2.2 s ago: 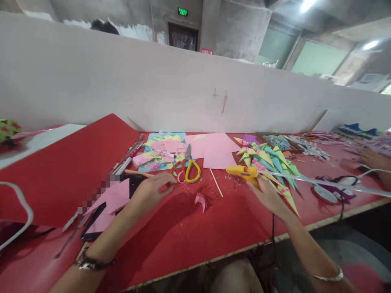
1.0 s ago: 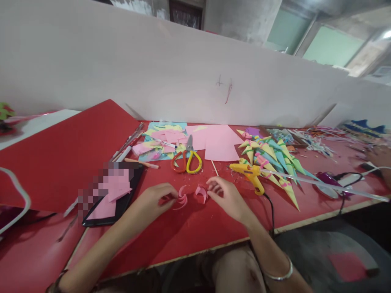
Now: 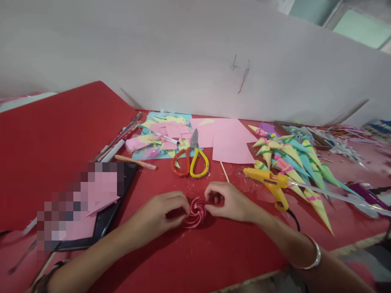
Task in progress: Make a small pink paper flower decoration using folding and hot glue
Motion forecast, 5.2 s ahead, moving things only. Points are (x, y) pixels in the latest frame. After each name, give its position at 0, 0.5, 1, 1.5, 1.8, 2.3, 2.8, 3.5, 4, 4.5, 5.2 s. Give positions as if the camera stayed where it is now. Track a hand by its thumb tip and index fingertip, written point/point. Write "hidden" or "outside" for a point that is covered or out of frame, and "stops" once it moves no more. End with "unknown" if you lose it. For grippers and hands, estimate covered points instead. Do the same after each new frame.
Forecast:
pink paper petal swirl: (193, 215) (194, 217) (194, 219) (193, 219) (193, 218) (195, 211) (196, 211) (195, 208) stops
left hand: (187, 213)/(187, 218) (184, 213)/(189, 220) (186, 217)/(190, 220) (185, 214)/(189, 219) (182, 208)/(186, 216) (186, 212)/(187, 210) stops
right hand: (208, 208)/(210, 205) (208, 209)/(209, 209) (210, 209)/(210, 213) (208, 211)/(210, 216) (209, 212)/(211, 216) (210, 212)/(214, 213) (208, 210)/(208, 209) (204, 205)/(204, 207) (201, 205)/(202, 210) (202, 205)/(200, 210) (200, 208)/(194, 208)

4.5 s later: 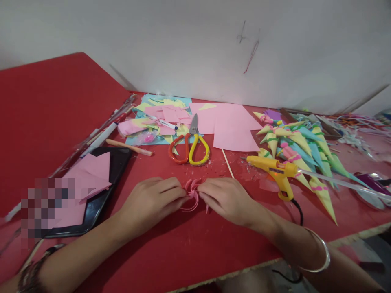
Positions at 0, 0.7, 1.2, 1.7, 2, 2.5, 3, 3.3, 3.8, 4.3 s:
pink paper petal swirl: (192, 195) (191, 194) (192, 195) (192, 196) (193, 197) (193, 197) (194, 197) (194, 194) (189, 208) (188, 205)
left hand: (186, 195)/(179, 200) (189, 195)/(182, 199) (187, 195)/(184, 198) (188, 196)/(184, 198) (190, 197)/(183, 198) (191, 197)/(184, 201) (190, 198)/(184, 202) (188, 195)/(185, 196) (192, 228)/(199, 182) (192, 219)/(202, 184)
right hand: (200, 193)/(199, 198) (198, 196)/(191, 196) (198, 196)/(192, 196) (197, 198)/(192, 199) (199, 197)/(193, 199) (201, 196)/(192, 199) (199, 199)/(192, 204) (205, 195)/(199, 199) (197, 207)/(200, 208) (199, 202)/(199, 201)

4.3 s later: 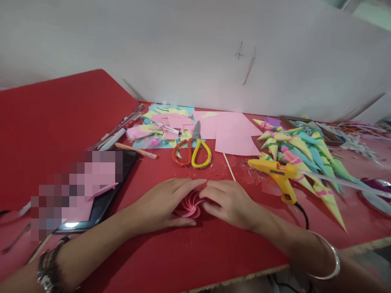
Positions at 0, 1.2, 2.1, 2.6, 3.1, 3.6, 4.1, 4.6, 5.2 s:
pink paper petal swirl: (190, 206) (188, 198) (187, 207) (184, 201) (185, 207) (185, 215) (185, 213) (183, 204) (181, 203)
left hand: (194, 221)/(204, 185) (187, 206)/(201, 177) (186, 213)/(204, 187) (193, 208)/(192, 195) (199, 231)/(195, 201) (200, 248)/(189, 210) (200, 244)/(191, 212) (196, 218)/(191, 200) (195, 215)/(194, 193)
right hand: (202, 203)/(201, 203) (205, 194)/(202, 196) (203, 204)/(206, 207) (203, 209)/(199, 201) (198, 220)/(196, 206) (191, 228)/(187, 211) (196, 231)/(184, 208) (200, 213)/(190, 192) (203, 203)/(192, 191)

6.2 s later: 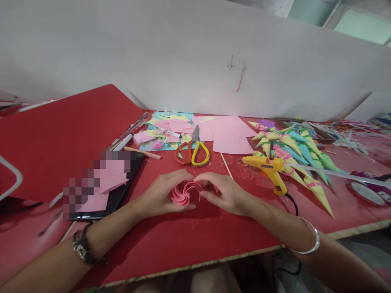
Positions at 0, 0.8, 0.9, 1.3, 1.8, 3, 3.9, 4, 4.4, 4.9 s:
pink paper petal swirl: (183, 195) (185, 201) (186, 203) (186, 208) (186, 209) (187, 206) (186, 200) (186, 200) (185, 199) (185, 194)
left hand: (195, 204)/(193, 188) (195, 208)/(195, 196) (195, 211)/(192, 200) (199, 224)/(192, 204) (200, 226)/(190, 209) (196, 230)/(191, 206) (197, 213)/(197, 200) (197, 214)/(198, 199) (196, 212)/(200, 197) (192, 198)/(190, 194)
right hand: (200, 195)/(192, 184) (200, 200)/(190, 188) (200, 200)/(189, 194) (198, 205)/(189, 201) (195, 224)/(189, 208) (199, 213)/(189, 202) (203, 211)/(187, 194) (203, 210)/(187, 194) (202, 208)/(188, 191) (202, 202)/(191, 188)

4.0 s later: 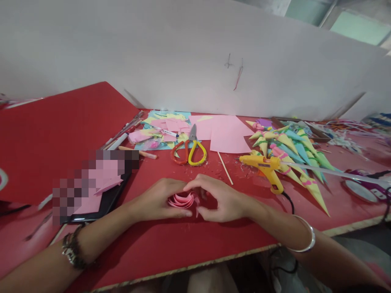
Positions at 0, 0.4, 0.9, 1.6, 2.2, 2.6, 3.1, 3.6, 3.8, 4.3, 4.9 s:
pink paper petal swirl: (181, 200) (181, 200) (181, 195) (189, 187) (192, 186) (192, 190) (192, 191) (192, 191) (192, 191) (192, 192) (189, 201)
left hand: (193, 215)/(194, 199) (192, 213)/(197, 197) (188, 198)/(186, 194) (188, 197)/(192, 182) (189, 187)/(190, 192) (186, 188)/(188, 193) (188, 189)/(187, 194) (188, 191)/(188, 196) (187, 191)/(187, 196) (188, 192)/(188, 197) (188, 198)/(194, 187)
right hand: (199, 211)/(183, 194) (198, 209)/(184, 192) (198, 203)/(187, 188) (200, 189)/(198, 188) (199, 193)/(195, 193) (200, 195)/(195, 193) (197, 200)/(194, 199) (197, 199)/(193, 202) (198, 198)/(193, 201) (197, 199)/(194, 204) (202, 183)/(196, 188)

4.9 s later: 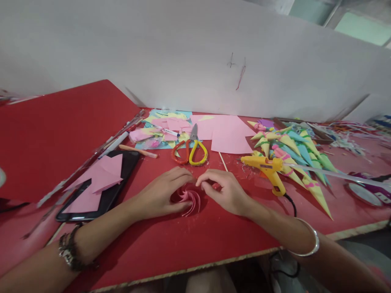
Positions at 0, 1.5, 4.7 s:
pink paper petal swirl: (189, 201) (190, 201) (162, 175)
left hand: (189, 198)/(195, 187) (194, 206)/(193, 179) (207, 178)/(198, 174)
right hand: (203, 184)/(197, 188) (185, 209)/(182, 190) (273, 253)/(269, 251)

